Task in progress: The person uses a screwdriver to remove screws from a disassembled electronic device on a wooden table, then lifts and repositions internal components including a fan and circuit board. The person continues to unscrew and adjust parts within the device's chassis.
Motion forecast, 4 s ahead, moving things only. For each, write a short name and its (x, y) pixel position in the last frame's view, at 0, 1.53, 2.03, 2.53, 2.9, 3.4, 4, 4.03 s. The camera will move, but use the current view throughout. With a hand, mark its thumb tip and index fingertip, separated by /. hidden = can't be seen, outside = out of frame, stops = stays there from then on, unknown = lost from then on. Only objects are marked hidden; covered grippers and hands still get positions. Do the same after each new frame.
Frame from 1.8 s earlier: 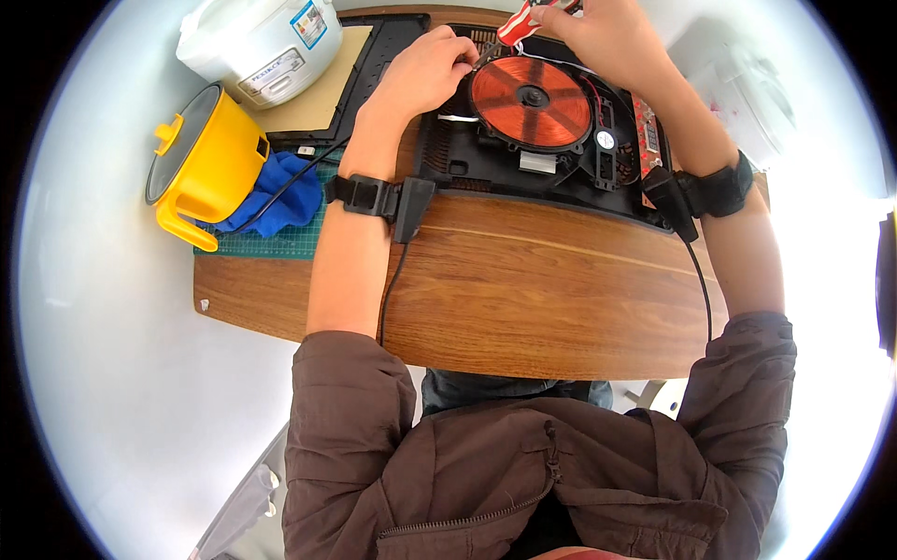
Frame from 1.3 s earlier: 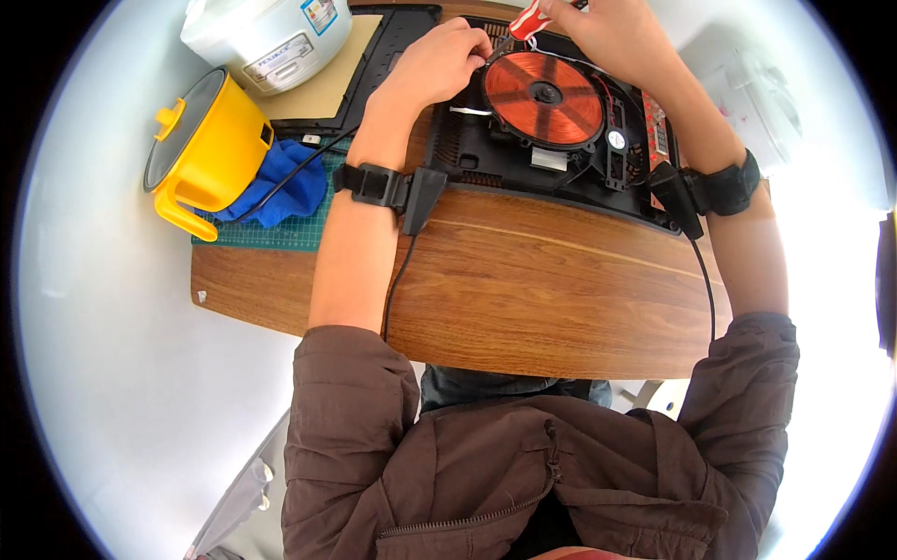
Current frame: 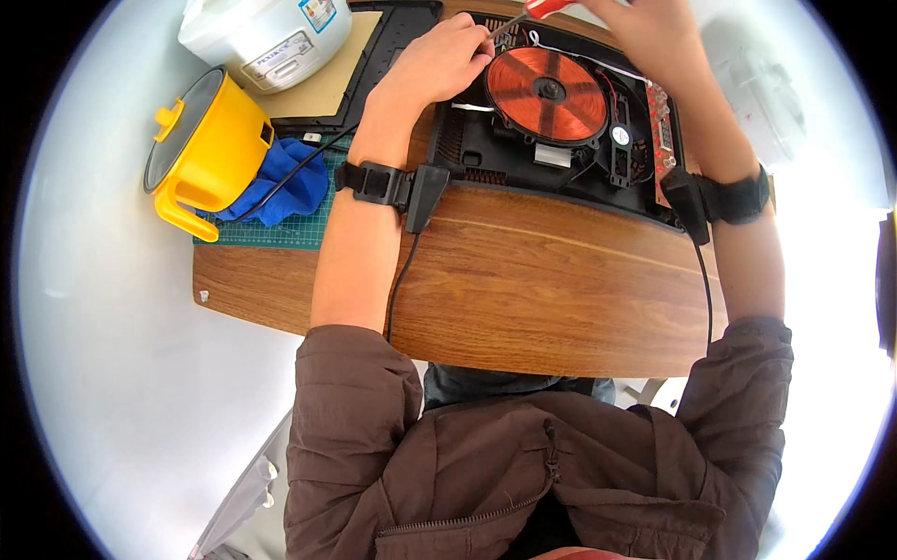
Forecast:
screwdriver with stars-and-stripes handle: (541, 8) hidden hidden (810, 116) (796, 101) (783, 92) (794, 109) (796, 111)
left hand: (483, 54)/(483, 49) (670, 175)/(667, 168) (697, 151)/(696, 148) (525, 120)/(536, 83) (543, 155)/(579, 99) (553, 152)/(568, 89) (546, 142)/(568, 89) (548, 142)/(569, 88)

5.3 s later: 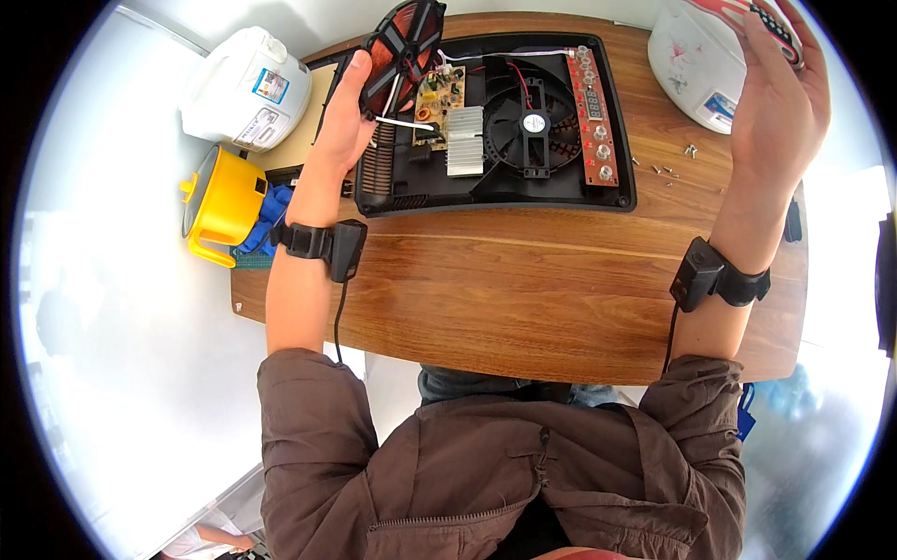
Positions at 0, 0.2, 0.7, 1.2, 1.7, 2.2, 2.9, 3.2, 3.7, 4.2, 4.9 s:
screwdriver with stars-and-stripes handle: (720, 6) (721, 7) (714, 6) (611, 7) (517, 61) (453, 48) (532, 38) (528, 62) (414, 113) (394, 118) (396, 109)
round copper induction coil: (402, 56) (406, 57) (404, 58) (403, 55) (419, 42) (407, 53) hidden hidden hidden hidden hidden
left hand: (358, 53)/(400, 50) (361, 52)/(403, 53) (360, 52)/(401, 55) (360, 53)/(402, 50) (399, 45)/(426, 44) (392, 38)/(419, 38) (408, 42)/(426, 44) (407, 41)/(426, 42) (414, 38)/(435, 41) (409, 35)/(434, 36) (398, 31)/(430, 31)

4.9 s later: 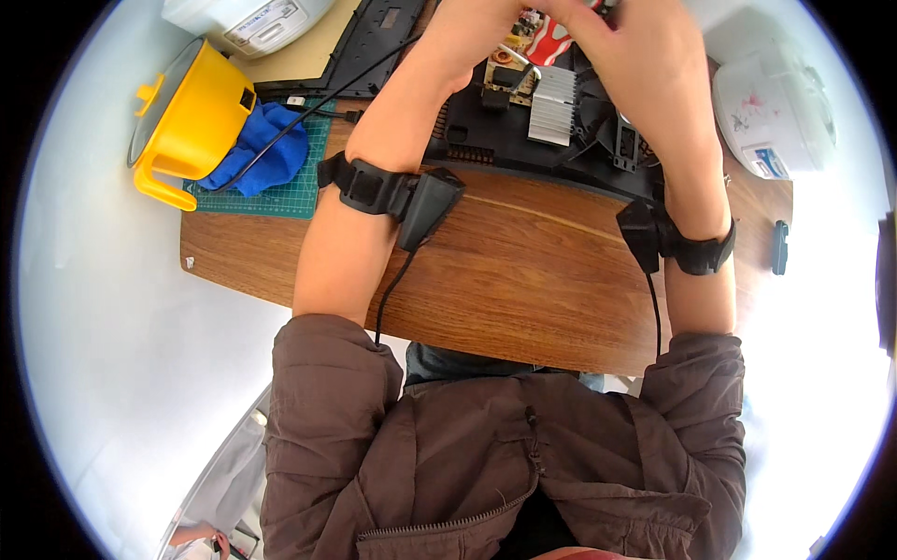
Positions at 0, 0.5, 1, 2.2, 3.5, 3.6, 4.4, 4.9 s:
right hand: outside outside outside (562, 8)/outside outside outside outside (590, 18)/outside

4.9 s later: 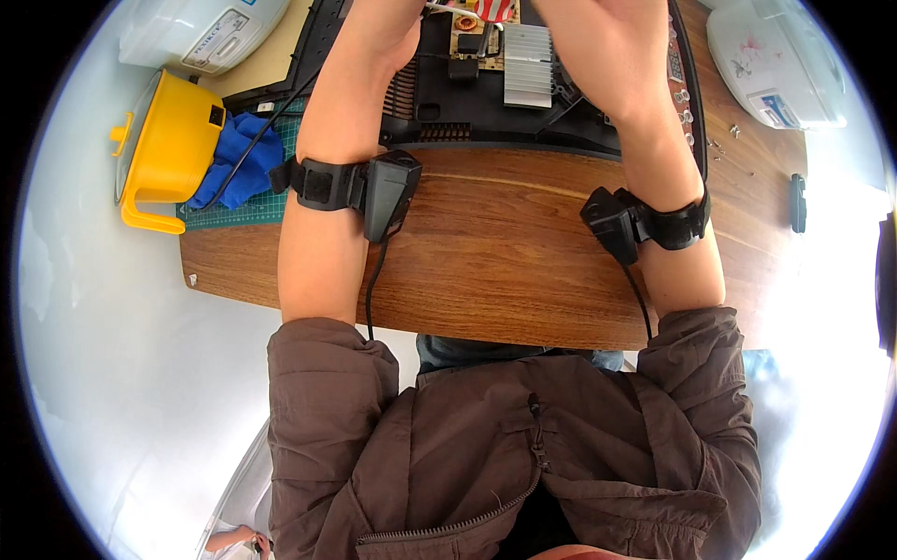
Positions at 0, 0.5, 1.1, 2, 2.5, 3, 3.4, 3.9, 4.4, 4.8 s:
screwdriver with stars-and-stripes handle: (493, 11) (482, 14) outside (615, 30) (493, 35) (508, 35) (568, 37) (647, 50) (648, 33) (666, 57)
right hand: outside outside outside (491, 49)/(513, 41) (491, 52)/(512, 36) (496, 49)/(497, 44) (495, 46)/(496, 43) (497, 49)/(496, 41) (497, 52)/(493, 45) (492, 49)/(485, 41)

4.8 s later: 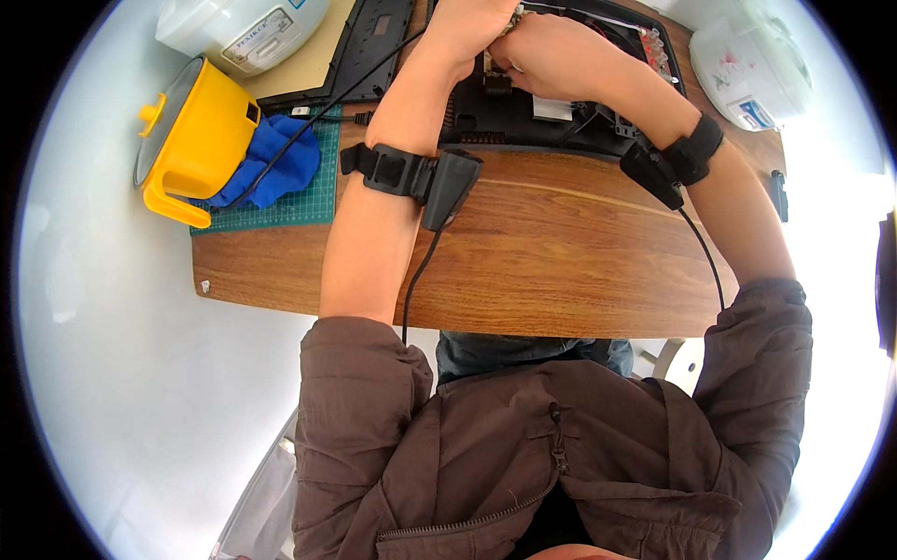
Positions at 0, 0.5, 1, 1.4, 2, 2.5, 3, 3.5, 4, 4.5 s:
screwdriver with stars-and-stripes handle: (664, 77) hidden hidden hidden hidden hidden hidden (548, 49) (544, 54) hidden
right hand: (518, 70)/(512, 62) (513, 63)/(518, 54) (513, 64)/(525, 57) (514, 64)/(528, 55) (511, 63)/(522, 53) (516, 65)/(531, 60) (521, 68)/(527, 63) (534, 64)/(536, 60) (533, 67)/(534, 60) (537, 67)/(541, 62)

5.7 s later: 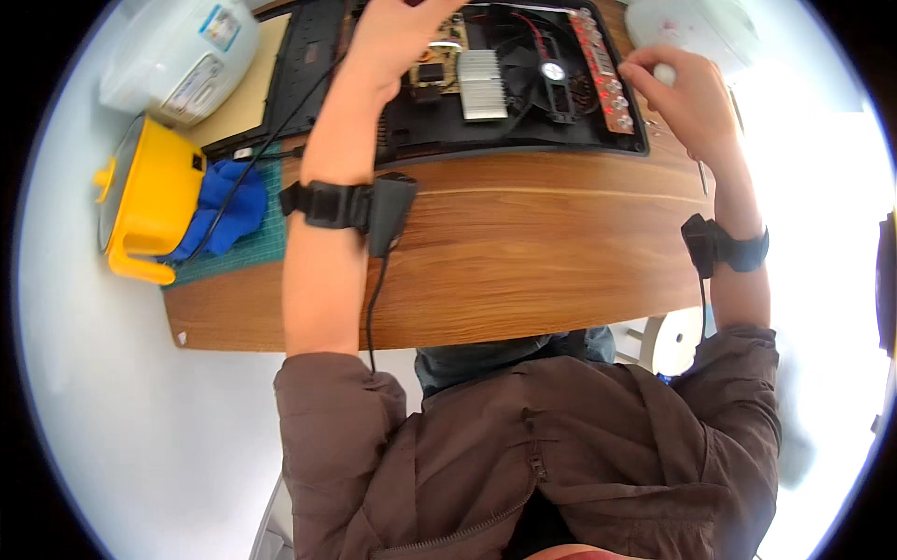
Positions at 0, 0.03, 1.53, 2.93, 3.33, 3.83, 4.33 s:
screwdriver with stars-and-stripes handle: (669, 81) (679, 88) (440, 40) (422, 35) (420, 43) (420, 39) (433, 35)
right hand: (625, 66)/(631, 68) (640, 76)/(645, 79) outside outside outside outside outside

